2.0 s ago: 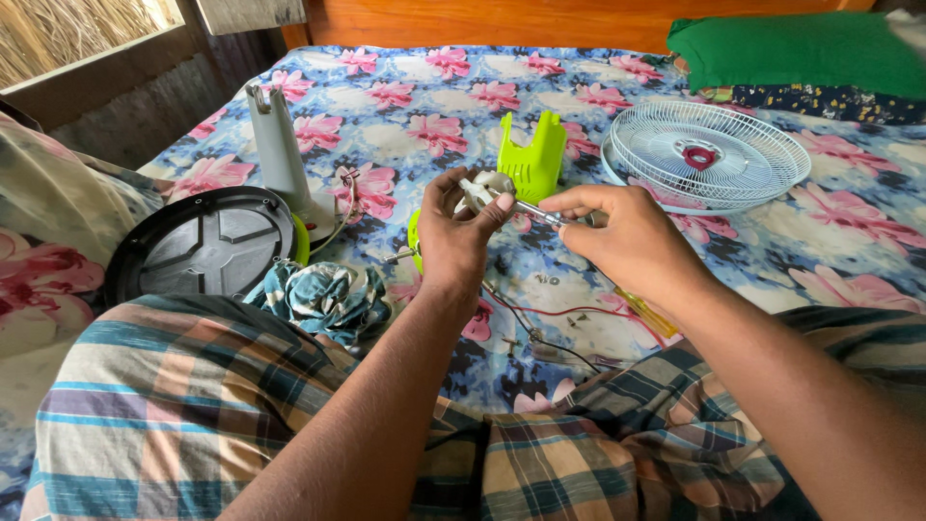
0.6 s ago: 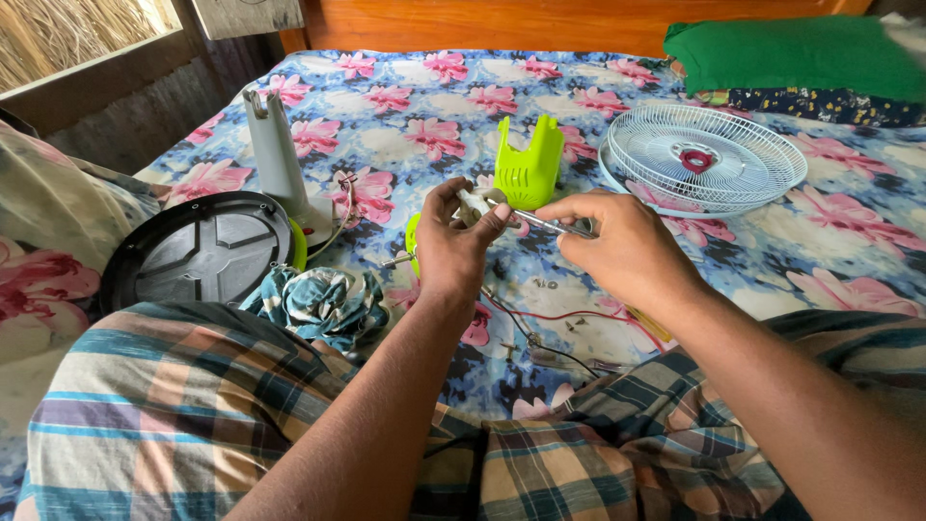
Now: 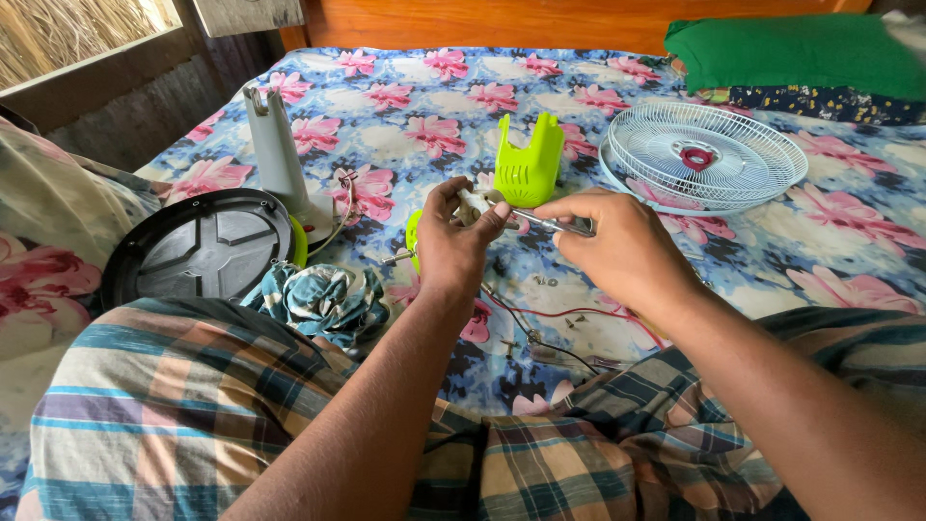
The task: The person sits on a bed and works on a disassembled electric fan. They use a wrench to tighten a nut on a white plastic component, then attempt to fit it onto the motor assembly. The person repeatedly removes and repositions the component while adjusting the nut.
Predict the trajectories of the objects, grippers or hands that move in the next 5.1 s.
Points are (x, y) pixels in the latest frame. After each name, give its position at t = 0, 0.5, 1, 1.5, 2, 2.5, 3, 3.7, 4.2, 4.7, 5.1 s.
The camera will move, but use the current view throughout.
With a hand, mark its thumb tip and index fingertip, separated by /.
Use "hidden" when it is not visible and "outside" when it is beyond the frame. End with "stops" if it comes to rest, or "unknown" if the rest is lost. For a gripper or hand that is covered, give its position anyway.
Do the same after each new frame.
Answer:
white plastic gearbox: (480, 201) (480, 203) (480, 204) (477, 195) (475, 195) (477, 195) (480, 194) (483, 203) (487, 215) (491, 235) (497, 248)
slim clear-handled screwdriver: (550, 221) (542, 220) (542, 222) (541, 228) (539, 238) (542, 236) (538, 227) (533, 227) (550, 261) (532, 261) (554, 301)
left hand: (506, 209)/(468, 182) (503, 209)/(467, 184) (509, 218)/(470, 183) (506, 213)/(469, 170) (502, 213)/(469, 167) (502, 213)/(469, 166) (506, 215)/(473, 167) (507, 223)/(477, 177) (510, 233)/(482, 188) (512, 255)/(485, 209) (508, 266)/(496, 220)
right hand: (560, 241)/(542, 213) (555, 235)/(542, 213) (553, 235)/(540, 219) (545, 239)/(546, 238) (544, 231)/(540, 254) (544, 232)/(540, 251) (535, 241)/(536, 244) (545, 237)/(537, 245) (547, 248)/(540, 258) (536, 266)/(538, 265) (536, 281)/(534, 293)

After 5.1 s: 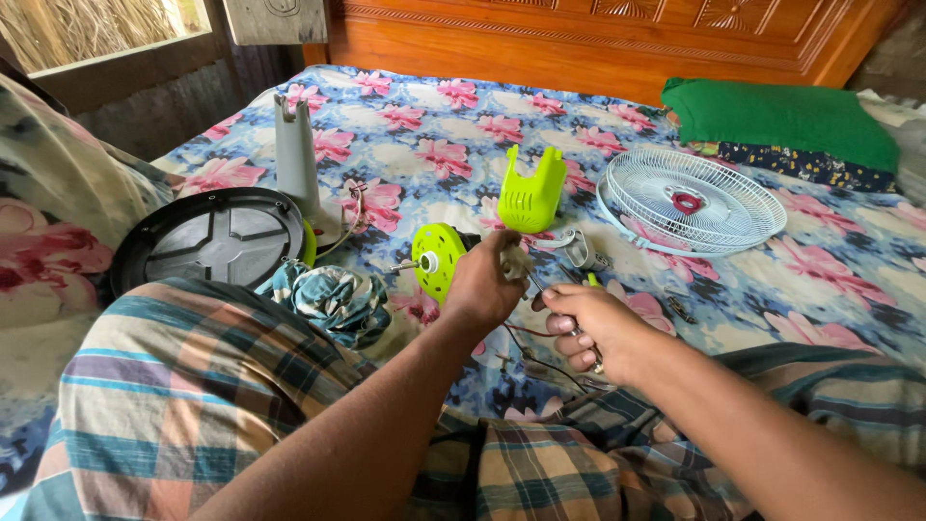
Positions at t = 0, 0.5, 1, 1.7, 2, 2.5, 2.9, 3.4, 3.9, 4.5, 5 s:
white plastic gearbox: (514, 263) (506, 264) (541, 240) (560, 245) (577, 234) (590, 217) (594, 214) (596, 204) (604, 216) (605, 206) (595, 223)
slim clear-handled screwdriver: (561, 317) (562, 318) (597, 261) (596, 275) (604, 270) (607, 264) (608, 265) (614, 253) (629, 250) (636, 251) (624, 265)
black fan motor with green plate: (446, 259) (446, 259) (446, 259) (446, 259) (475, 241) (470, 248) (467, 252) (465, 253) (468, 221) (503, 196) (533, 205)
left hand: (523, 280)/(515, 238) (513, 272)/(501, 234) (513, 235)/(527, 219) (564, 270)/(547, 219) (472, 219)/(487, 243) (462, 255)/(441, 253) (472, 232)/(452, 269) (471, 237)/(432, 271) (443, 209)/(447, 237) (437, 185)/(486, 190) (494, 199)/(504, 204)
right hand: (547, 297)/(543, 308) (545, 289)/(545, 312) (573, 242)/(564, 249) (580, 238)/(574, 258) (610, 231)/(570, 244) (625, 216)/(580, 227) (624, 213)/(581, 227) (636, 201)/(606, 211) (643, 194)/(613, 209) (638, 201)/(617, 216) (622, 217)/(610, 235)

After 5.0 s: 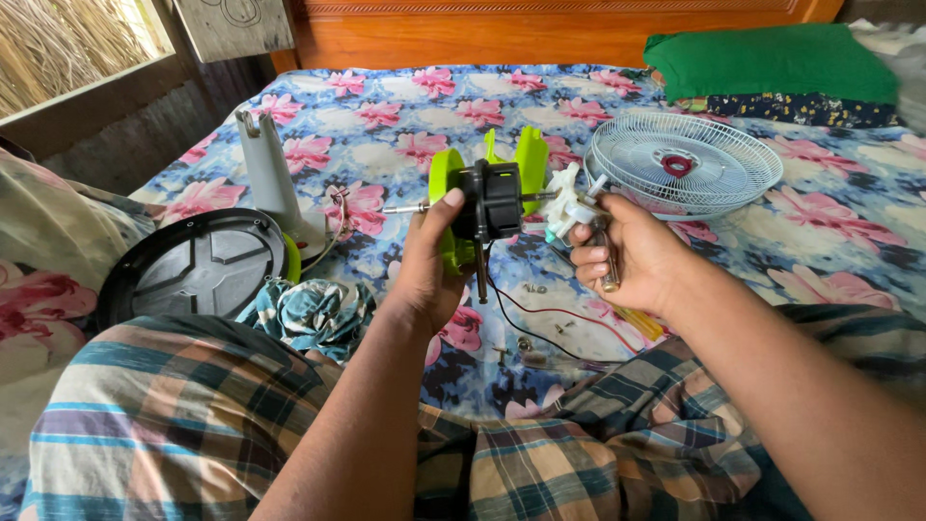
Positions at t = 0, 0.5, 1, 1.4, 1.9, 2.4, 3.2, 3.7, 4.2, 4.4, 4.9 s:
white plastic gearbox: (567, 205) (550, 210) (549, 207) (545, 203) (546, 200) (543, 206) (511, 178) (525, 194) (519, 204) (516, 201) (513, 192)
slim clear-handled screwdriver: (603, 246) (592, 232) (591, 232) (589, 229) (590, 226) (586, 228) (581, 239) (570, 247) stops
black fan motor with green plate: (477, 205) (484, 210) (482, 208) (476, 208) (480, 209) (483, 210) (480, 223) (488, 221) (479, 212) (477, 210) (489, 223)
left hand: (451, 197)/(467, 199) (460, 201)/(473, 205) (457, 199)/(473, 206) (444, 200)/(468, 200) (447, 199)/(469, 201) (451, 203)/(475, 202) (426, 202)/(507, 203) (436, 201)/(502, 207) (427, 195)/(491, 197) (422, 193)/(489, 193) (434, 200)/(507, 205)
right hand: (595, 196)/(585, 216) (576, 201)/(575, 218) (575, 199)/(575, 217) (559, 209)/(562, 217) (563, 195)/(568, 212) (561, 203)/(565, 224) (566, 185)/(547, 208) (565, 183)/(537, 204) (562, 195)/(535, 211) (557, 198)/(532, 207) (549, 183)/(523, 203)

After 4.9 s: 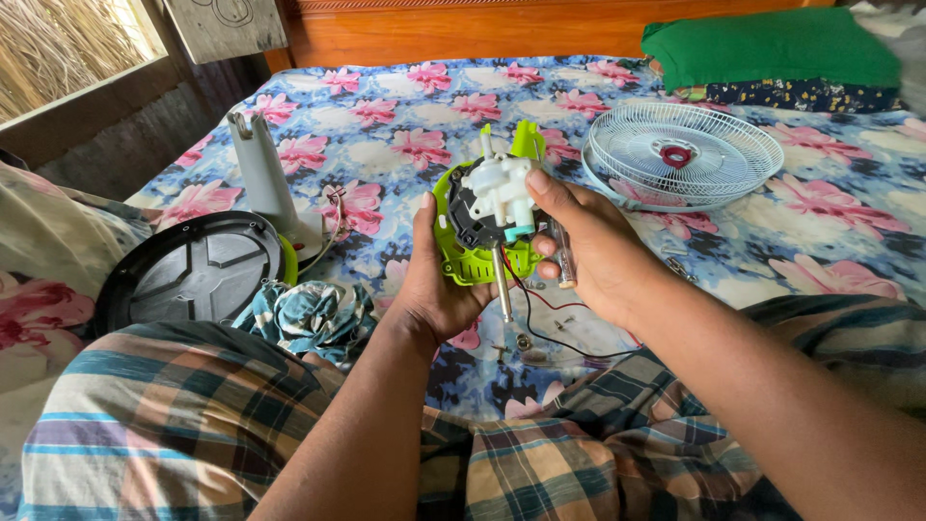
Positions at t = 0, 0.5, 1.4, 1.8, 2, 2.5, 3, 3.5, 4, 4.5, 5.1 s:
white plastic gearbox: (502, 188) (521, 201) (483, 268) (480, 279) (468, 288) (462, 271) (461, 266) (466, 264) stops
slim clear-handled screwdriver: (561, 249) (570, 262) (529, 286) (514, 281) (505, 274) (508, 281) (563, 248) (575, 263) hidden hidden hidden
black fan motor with green plate: (479, 220) (498, 247) (464, 276) (455, 283) (450, 286) (451, 291) stops
left hand: (424, 197)/(498, 201) (450, 217)/(506, 237) (457, 221)/(421, 263) (483, 256)/(429, 254) (479, 263)/(445, 255) (485, 286)/(444, 252) (481, 280)/(452, 256) (492, 278)/(446, 255) (497, 278)/(433, 257) stops
right hand: (539, 178)/(514, 199) (551, 181)/(540, 218) (501, 256)/(491, 257) (490, 275)/(482, 265) (486, 285)/(480, 259) (491, 282)/(479, 262) (565, 266)/(550, 246) (588, 275)/(576, 256) (576, 323)/(563, 314) (564, 317)/(563, 311) (511, 254)/(503, 249)

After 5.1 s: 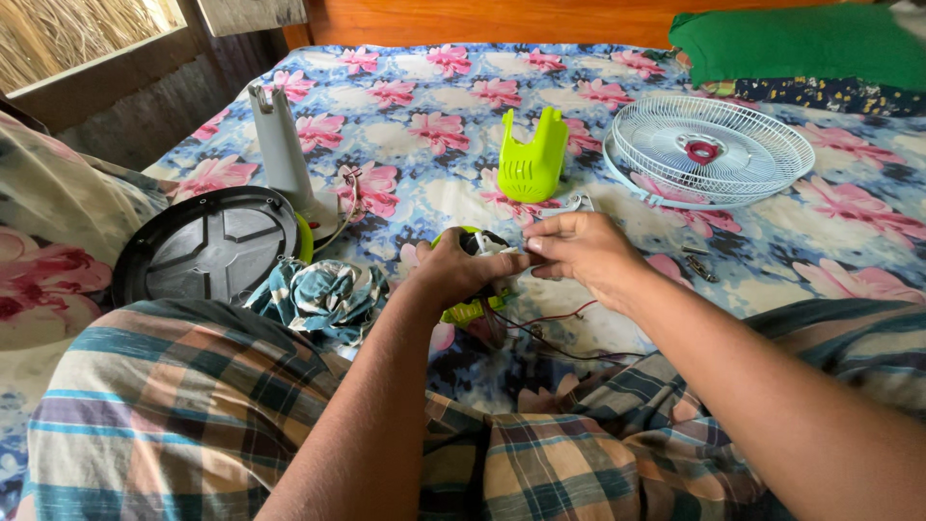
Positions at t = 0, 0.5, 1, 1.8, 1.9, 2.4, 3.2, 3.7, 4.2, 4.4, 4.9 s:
slim clear-handled screwdriver: hidden (598, 288) (598, 288) (598, 288) (598, 288) (562, 208) (555, 224) (537, 229) (536, 235) (546, 237) (555, 250)
right hand: (537, 242)/(529, 237) (499, 243)/(492, 243) (493, 242)/(490, 242) (635, 268)/(639, 276) (614, 278)/(618, 272) (584, 228)/(575, 213) (572, 238)/(560, 215) (562, 215)/(572, 218) (559, 231)/(570, 230) (559, 225)/(576, 244) (566, 253)/(573, 258)

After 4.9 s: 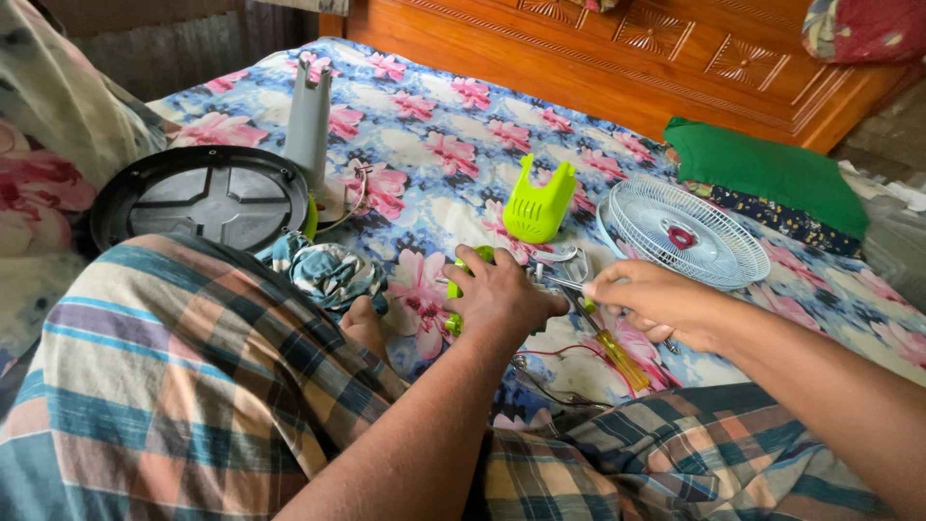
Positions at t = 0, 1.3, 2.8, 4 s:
white plastic gearbox: (540, 285) (544, 283) (543, 283) (546, 266)
slim clear-handled screwdriver: (583, 288) (588, 295) (608, 291) (542, 270)
black fan motor with green plate: (485, 289) (490, 289) (499, 283) (504, 277)
left hand: (567, 312)/(495, 256) (571, 318)/(499, 256) (526, 300)/(491, 249) (527, 300)/(489, 242)
right hand: (592, 293)/(593, 301) (587, 291)/(585, 314) (591, 304)/(590, 298) (542, 283)/(548, 269)

